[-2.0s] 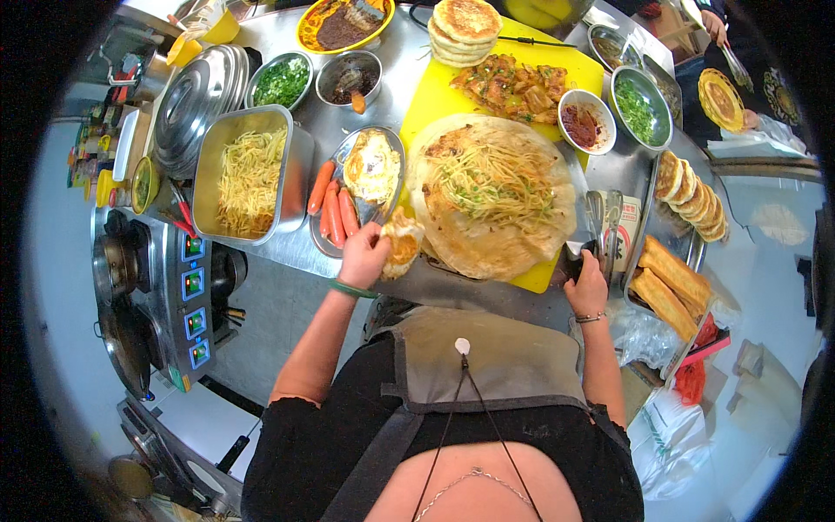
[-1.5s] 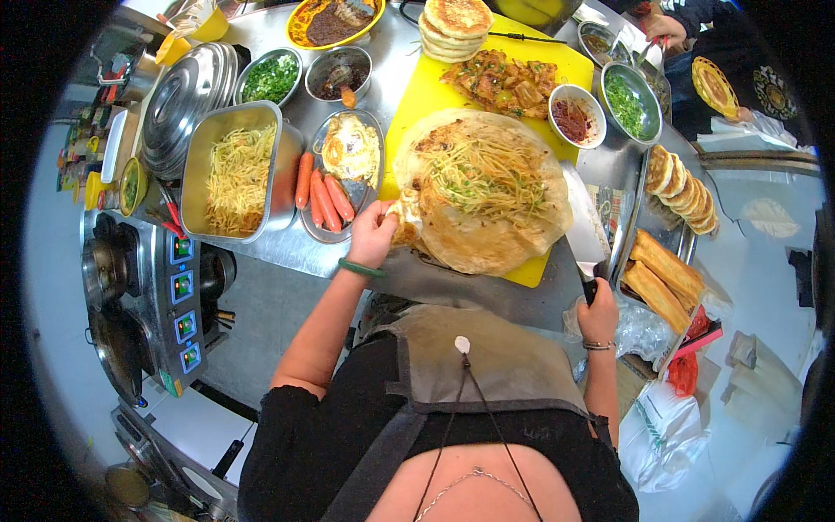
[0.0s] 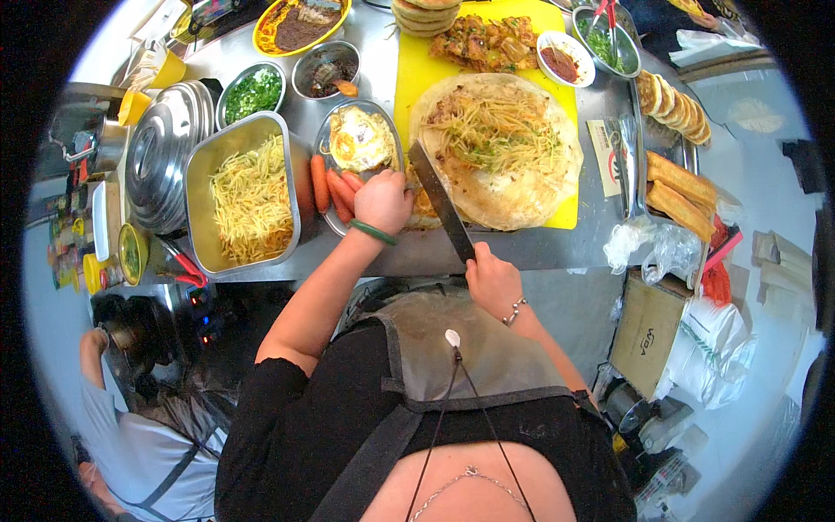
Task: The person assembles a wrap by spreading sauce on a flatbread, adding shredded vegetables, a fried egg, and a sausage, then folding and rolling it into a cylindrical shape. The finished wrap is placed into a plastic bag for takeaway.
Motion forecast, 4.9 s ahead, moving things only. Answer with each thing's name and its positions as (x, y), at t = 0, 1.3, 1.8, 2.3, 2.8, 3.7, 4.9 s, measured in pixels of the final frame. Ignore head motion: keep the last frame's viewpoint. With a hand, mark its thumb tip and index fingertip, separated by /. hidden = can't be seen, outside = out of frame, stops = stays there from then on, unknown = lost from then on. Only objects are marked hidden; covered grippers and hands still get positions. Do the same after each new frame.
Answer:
fried egg: (420, 202) (489, 128) (489, 128) (489, 126) (491, 134) stops
cleaver with black handle: (437, 196) (596, 220) (583, 149) (595, 147) stops
small sauce brush with wooden handle: (339, 85) (339, 85) (339, 85) (339, 85) (339, 85) (359, 59) (579, 141)
left hand: (407, 191)/(400, 189) (412, 173)/(419, 161) (486, 172)/(483, 167) (489, 148)/(491, 132) (452, 212)/(440, 193) (340, 112)/(313, 107) (460, 190)/(464, 171)
right hand: (469, 263)/(476, 253) (587, 254)/(601, 226) (582, 208)/(592, 185) (618, 159)/(622, 146) (452, 109)/(429, 82) (382, 41)/(374, 49) (605, 142)/(597, 141)

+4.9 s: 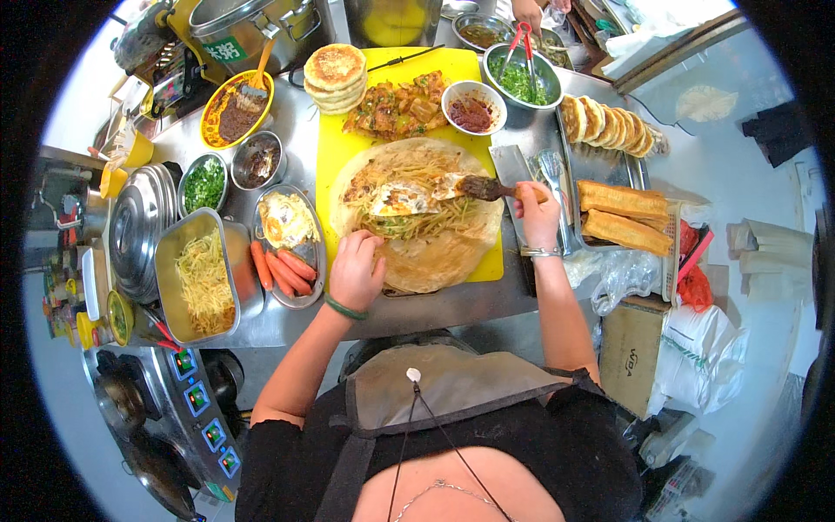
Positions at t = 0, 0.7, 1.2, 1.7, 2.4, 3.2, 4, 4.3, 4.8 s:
small sauce brush with wooden handle: (493, 189) (453, 190) (323, 161) (267, 172) stops
large flatbread wrap with shredded vegetable filling: (415, 206) (415, 206) (415, 206) (414, 209) (416, 187) (417, 222) (407, 222) (409, 224) (396, 227)
left hand: (379, 259)/(379, 241) (416, 291)/(416, 283) (424, 275)/(420, 272) (417, 256)/(421, 245) (378, 159)/(378, 151) (425, 252)/(423, 217) (434, 246)/(451, 207) (429, 241)/(421, 209) (363, 249)/(362, 257)
right hand: (521, 183)/(514, 183) (465, 207)/(461, 194) (344, 170)/(333, 160) (470, 217)/(453, 201) (433, 182)/(435, 165) (431, 247)/(426, 216) (472, 213)/(478, 204) (432, 236)/(428, 214) (428, 240)/(420, 219)

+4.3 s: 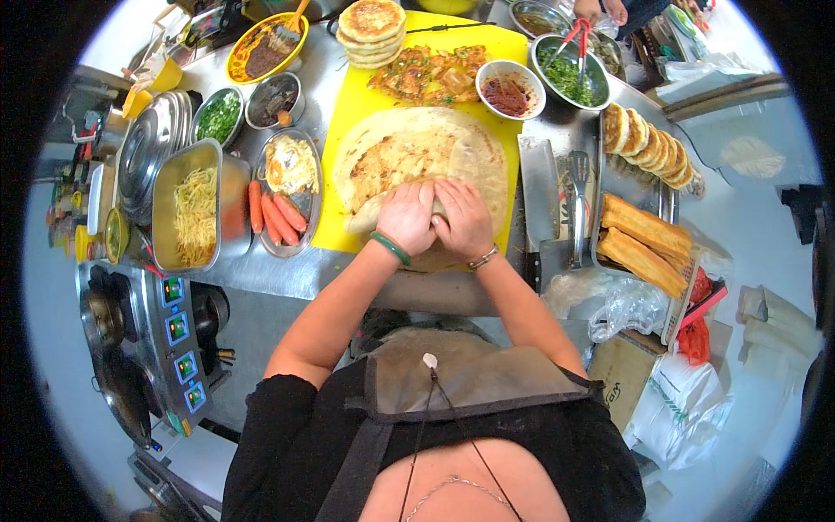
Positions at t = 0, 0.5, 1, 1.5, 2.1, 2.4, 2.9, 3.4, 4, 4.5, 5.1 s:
large flatbread wrap with shredded vegetable filling: (420, 196) (404, 198) (417, 193) (410, 195) (417, 195) (418, 193) (422, 191) (425, 190) (423, 187) (415, 184) (421, 205)
left hand: (435, 218)/(434, 182) (364, 210)/(362, 218) (392, 208)/(393, 201) (373, 203)/(361, 202) (391, 212)/(390, 206) (411, 238)/(408, 201) (413, 213)/(402, 198) (424, 222)/(418, 201) (420, 199)/(409, 190) (404, 188)/(393, 169) (414, 239)/(405, 214)
right hand: (439, 213)/(440, 188) (434, 216)/(431, 192) (433, 216)/(432, 193) (434, 216)/(434, 194) (434, 219)/(434, 196) (434, 225)/(434, 195) (434, 215)/(446, 200) (439, 214)/(443, 190) (432, 193)/(445, 186) (433, 205)/(437, 187) (444, 231)/(444, 213)

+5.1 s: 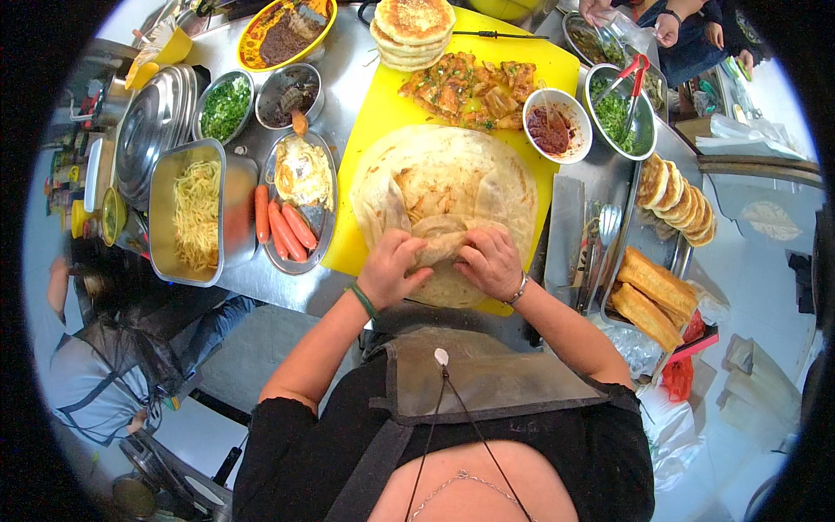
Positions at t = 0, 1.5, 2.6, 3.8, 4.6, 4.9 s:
large flatbread wrap with shredded vegetable filling: (440, 240) (438, 213) (430, 226) (436, 212) stops
clear plastic bag: hidden hidden hidden (721, 116) (573, 319) (506, 296)
left hand: (427, 269)/(422, 246) (422, 234)/(411, 213) (434, 214)/(447, 176) (706, 122)/(690, 107) (580, 301)/(579, 296) (507, 289)/(507, 287)
right hand: (458, 264)/(462, 249) (476, 227)/(464, 208) (480, 268)/(497, 232) (648, 343)/(651, 334) (595, 308)/(576, 293) (543, 285)/(525, 285)

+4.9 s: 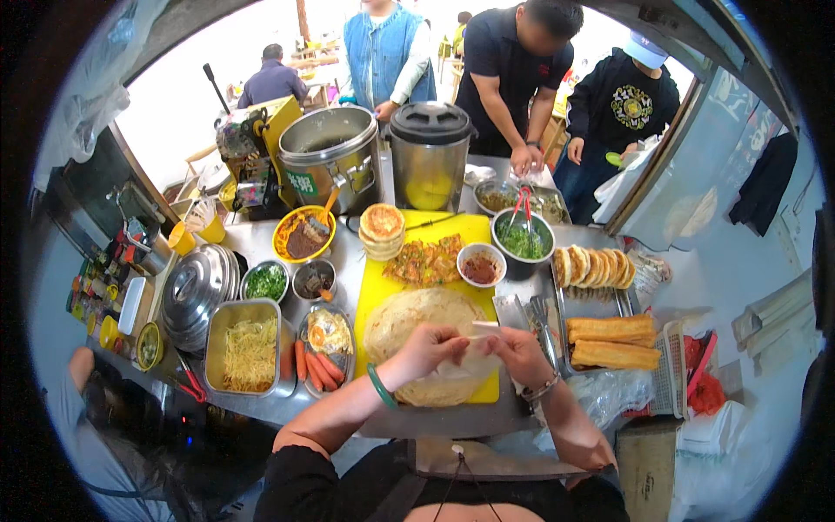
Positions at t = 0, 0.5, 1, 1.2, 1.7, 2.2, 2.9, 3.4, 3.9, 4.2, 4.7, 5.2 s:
large flatbread wrap with shredded vegetable filling: (424, 354) (424, 354) (424, 354) (424, 354) (424, 354) (424, 354) (448, 357) (499, 380) (512, 391) (506, 391) (495, 382) (497, 378)
clear plastic bag: (470, 356) (479, 350) (470, 366) (469, 361) (494, 421) (434, 372) (448, 354) (502, 377) (512, 390) (506, 387) (496, 379) (498, 376)
left hand: (466, 348)/(468, 349) (459, 358)/(463, 361) (476, 367)/(468, 365) (437, 352)/(428, 357) (447, 407)/(448, 404) (398, 381)/(385, 368) (408, 321)/(416, 327) (463, 350)/(457, 351) (513, 367)/(522, 362) (501, 376)/(505, 379) (493, 375)/(504, 376) (499, 388)/(509, 379)
right hand: (488, 341)/(482, 350) (498, 320)/(504, 322) (483, 352)/(483, 356) (514, 351)/(513, 341) (535, 393)/(516, 397) (466, 376)/(483, 348) (492, 338)/(490, 339) (553, 374)/(556, 377) (518, 371)/(508, 378) (516, 377)/(513, 378) (527, 378)/(517, 388) (526, 378)/(512, 384)

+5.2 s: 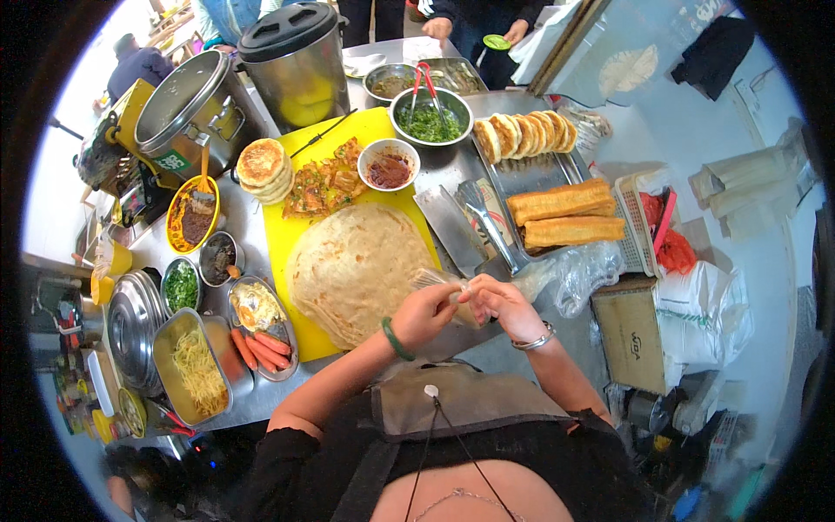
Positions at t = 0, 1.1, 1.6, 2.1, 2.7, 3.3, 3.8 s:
small sauce brush with wooden handle: (230, 266) (230, 266) (230, 266) (230, 266) (230, 266) (217, 256) (247, 232)
large flatbread wrap with shredded vegetable filling: (446, 295) (459, 302) (489, 312) (508, 281) hidden hidden hidden
clear plastic bag: (446, 292) (464, 301) (497, 311) (510, 283) hidden hidden hidden
left hand: (451, 305)/(460, 290) (449, 317)/(445, 316) (456, 312)/(463, 298) (402, 328)/(402, 318) (287, 370)/(281, 364) (243, 278)/(240, 285) (244, 280)/(245, 282)
right hand: (478, 293)/(465, 301) (489, 294)/(484, 278) (533, 283)/(532, 294) (526, 256)/(527, 240) (297, 282)/(276, 262) (228, 254)/(231, 252) (275, 204)/(266, 218)

